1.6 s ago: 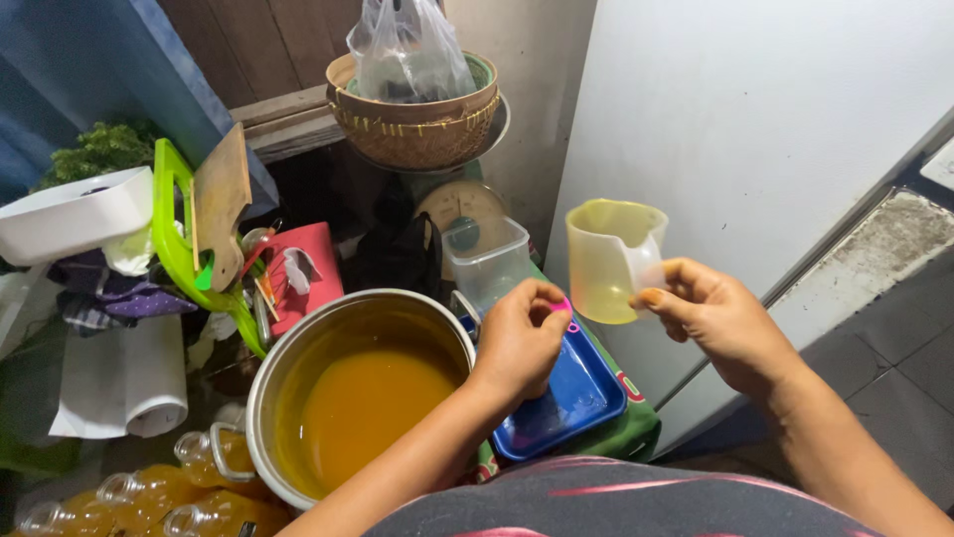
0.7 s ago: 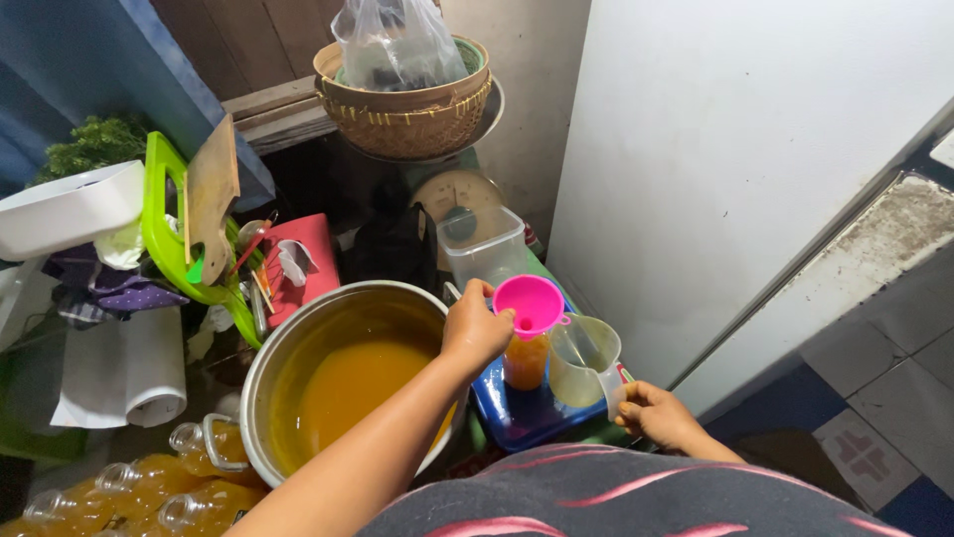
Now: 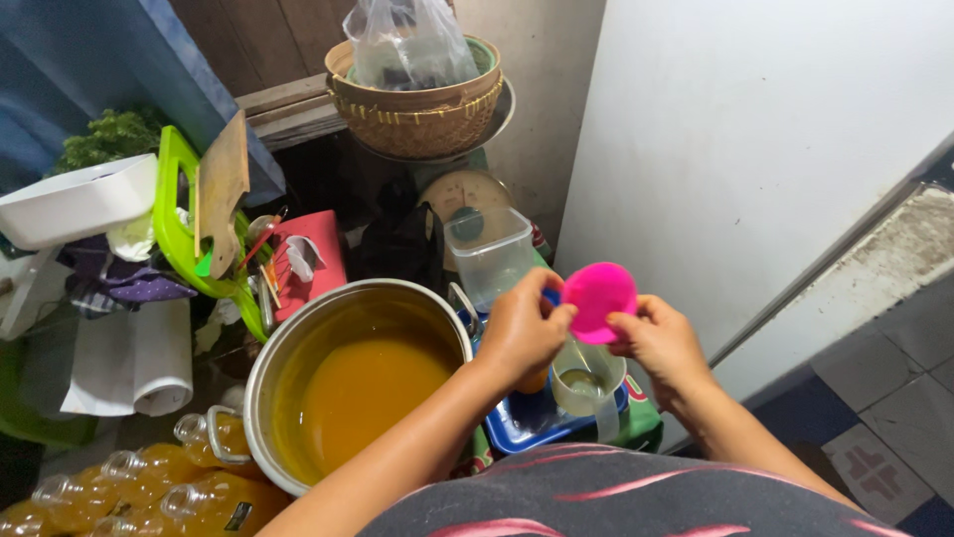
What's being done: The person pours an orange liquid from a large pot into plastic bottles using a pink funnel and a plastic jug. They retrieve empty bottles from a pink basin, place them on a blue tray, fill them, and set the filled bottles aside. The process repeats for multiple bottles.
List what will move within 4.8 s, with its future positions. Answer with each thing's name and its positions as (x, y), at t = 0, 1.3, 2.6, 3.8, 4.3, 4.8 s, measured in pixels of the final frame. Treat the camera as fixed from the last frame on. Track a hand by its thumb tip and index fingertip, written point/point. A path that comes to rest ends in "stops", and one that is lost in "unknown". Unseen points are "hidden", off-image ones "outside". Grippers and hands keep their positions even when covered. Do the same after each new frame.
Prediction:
pink funnel: (598, 301) (580, 381) (580, 381) hidden hidden hidden
plastic bottle of orange drink: (532, 376) (526, 366) (288, 408) outside outside outside
left hand: (570, 309)/(559, 291) (452, 440)/(409, 420) (314, 480)/(248, 445) outside outside outside
right hand: (612, 313)/(611, 308) (521, 348)/(519, 325) (269, 384)/(267, 344) outside outside outside

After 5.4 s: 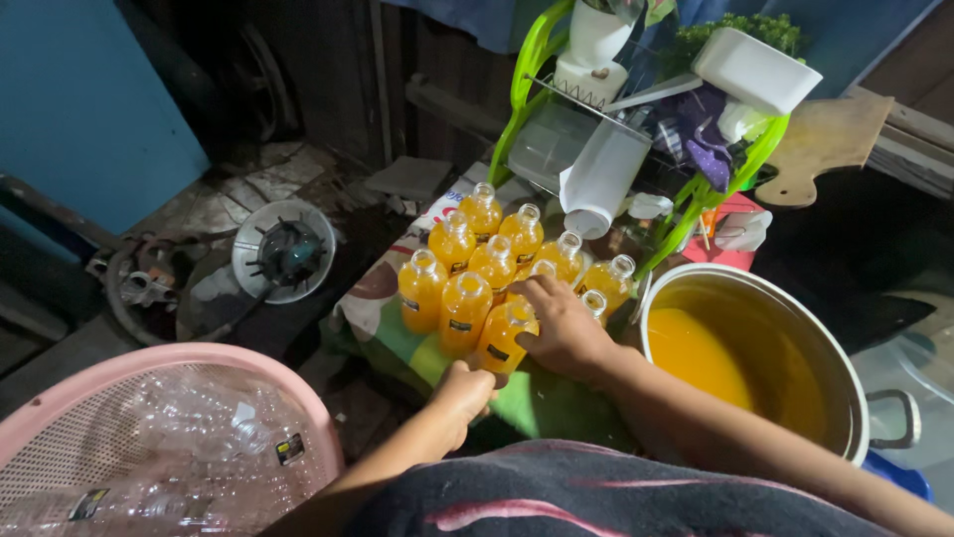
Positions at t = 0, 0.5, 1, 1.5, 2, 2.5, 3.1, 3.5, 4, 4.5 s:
plastic bottle of orange drink: (507, 334) (533, 375) stops
left hand: (498, 379)/(495, 377) (500, 444)/(472, 367) outside/(428, 522) outside outside outside outside outside outside outside
right hand: (522, 338)/(513, 288) (538, 404)/(560, 332) outside/(508, 473) outside outside outside outside (274, 509)/(282, 494) (249, 383)/(259, 380) (245, 390)/(253, 386)

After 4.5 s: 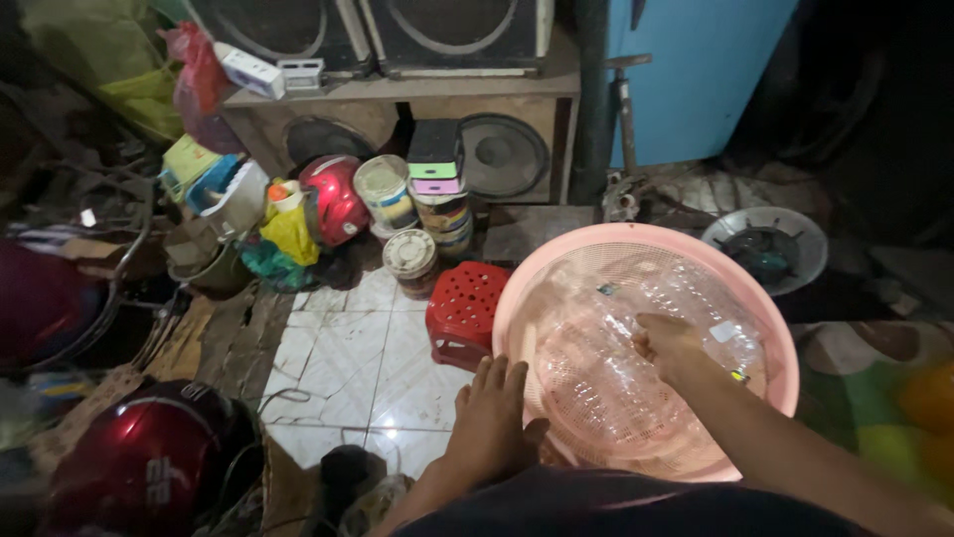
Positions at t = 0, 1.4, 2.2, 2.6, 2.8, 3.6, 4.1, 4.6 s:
left hand: (540, 427)/(518, 361) outside unknown

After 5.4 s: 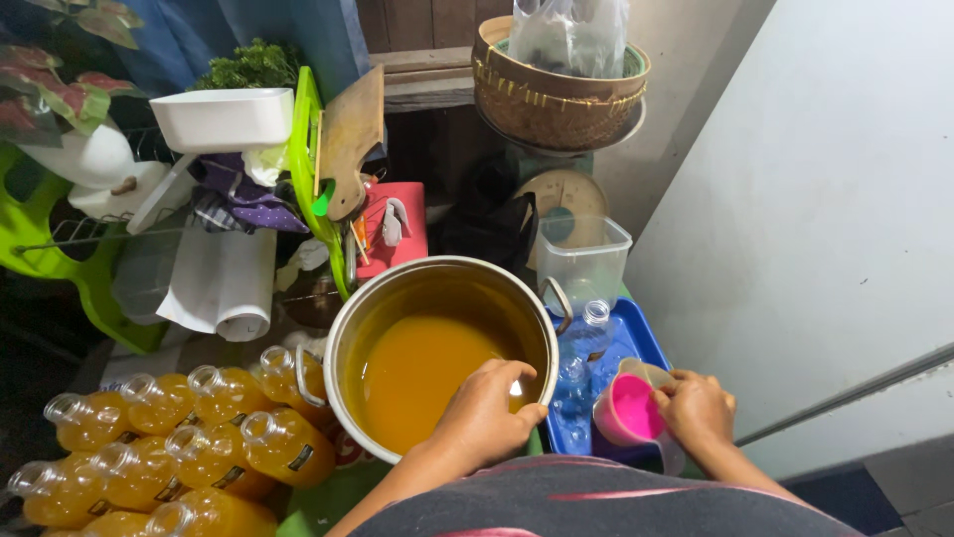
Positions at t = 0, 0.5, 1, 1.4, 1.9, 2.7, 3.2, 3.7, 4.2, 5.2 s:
translucent plastic measuring jug: (634, 406) (627, 398) (633, 400) (630, 405) (627, 408) (624, 409) (622, 409) (619, 416) (619, 424) (612, 417)
pink funnel: (632, 406) (628, 399) (628, 399) (628, 399) (627, 409) (620, 411) (618, 410) (617, 413) (632, 379) (613, 291)
left hand: (543, 409)/(532, 375) (547, 410)/(536, 376) (549, 411)/(540, 379) (542, 411)/(533, 380) (542, 412)/(532, 381) (593, 469)/(618, 431) (598, 437)/(595, 428) (586, 439)/(586, 434) (581, 447)/(597, 425) (566, 448)/(576, 407)
right hand: (654, 392)/(658, 387) (646, 395)/(653, 380) (665, 396)/(659, 380) (663, 398)/(661, 393) (645, 399)/(651, 395) (638, 401)/(643, 396) (637, 400)/(639, 395) (635, 402)/(635, 395) (662, 362)/(657, 367) (647, 287)/(644, 299)

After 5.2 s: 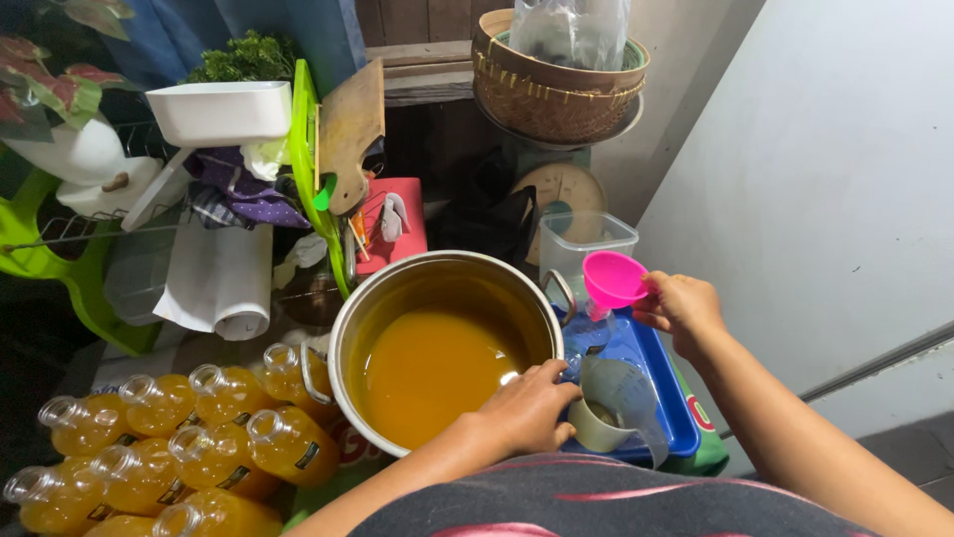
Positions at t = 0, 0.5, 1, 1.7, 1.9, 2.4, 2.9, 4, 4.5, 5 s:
translucent plastic measuring jug: (613, 406) (615, 401) (615, 401) (615, 401) (615, 401) (617, 400) (650, 374) (461, 324) (476, 357) (479, 355)
left hand: (571, 436)/(580, 396) (568, 436)/(574, 396) (573, 427)/(576, 388) (585, 415)/(581, 379) (595, 418)/(592, 381) (614, 435)/(609, 399) (627, 447)/(615, 435) (470, 392)/(473, 384) (394, 400)/(366, 341) (390, 394)/(365, 337)
right hand: (647, 277)/(644, 288) (683, 303)/(676, 327) (667, 439)/(680, 461) (663, 430)/(678, 445) (662, 427)/(678, 440) (642, 383)/(651, 390) (690, 360)/(694, 358) (487, 344)/(487, 358) (485, 369)/(489, 364) (488, 372)/(490, 367)

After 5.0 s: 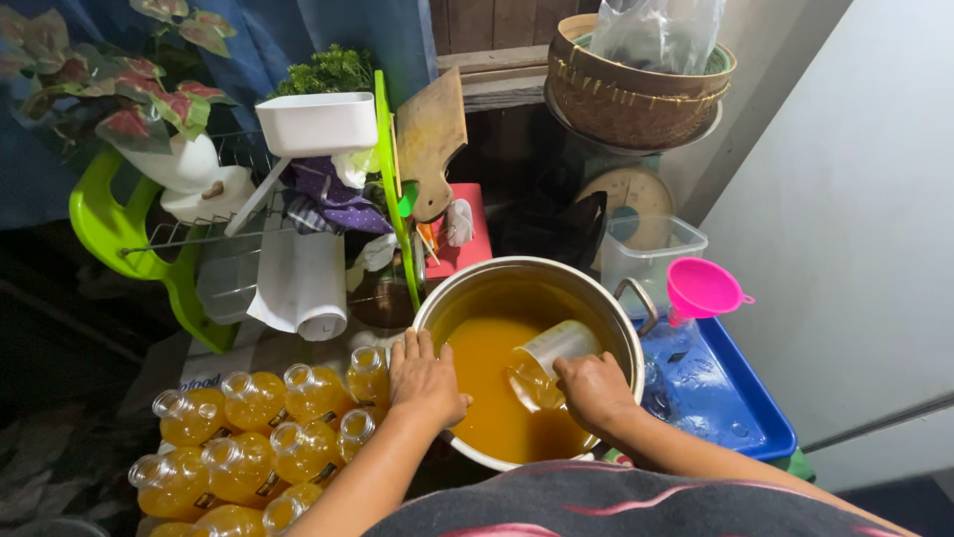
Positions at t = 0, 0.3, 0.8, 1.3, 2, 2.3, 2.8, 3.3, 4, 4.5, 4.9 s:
translucent plastic measuring jug: (552, 364) (553, 364) (546, 370) (535, 363) (816, 210) (878, 237) (891, 273) (873, 270) (886, 277) stops
left hand: (469, 401)/(441, 343) (467, 402)/(443, 343) (468, 401)/(442, 344) (470, 400)/(444, 342) (651, 306)/(635, 293) (691, 279)/(665, 274) (686, 289)/(665, 267) stops
right hand: (562, 383)/(563, 377) (563, 384)/(565, 380) (558, 390)/(562, 388) (573, 355)/(571, 367) (933, 176)/(896, 184) outside/(929, 206) (902, 224)/(883, 231) (874, 229)/(862, 233) (871, 238)/(859, 239) stops

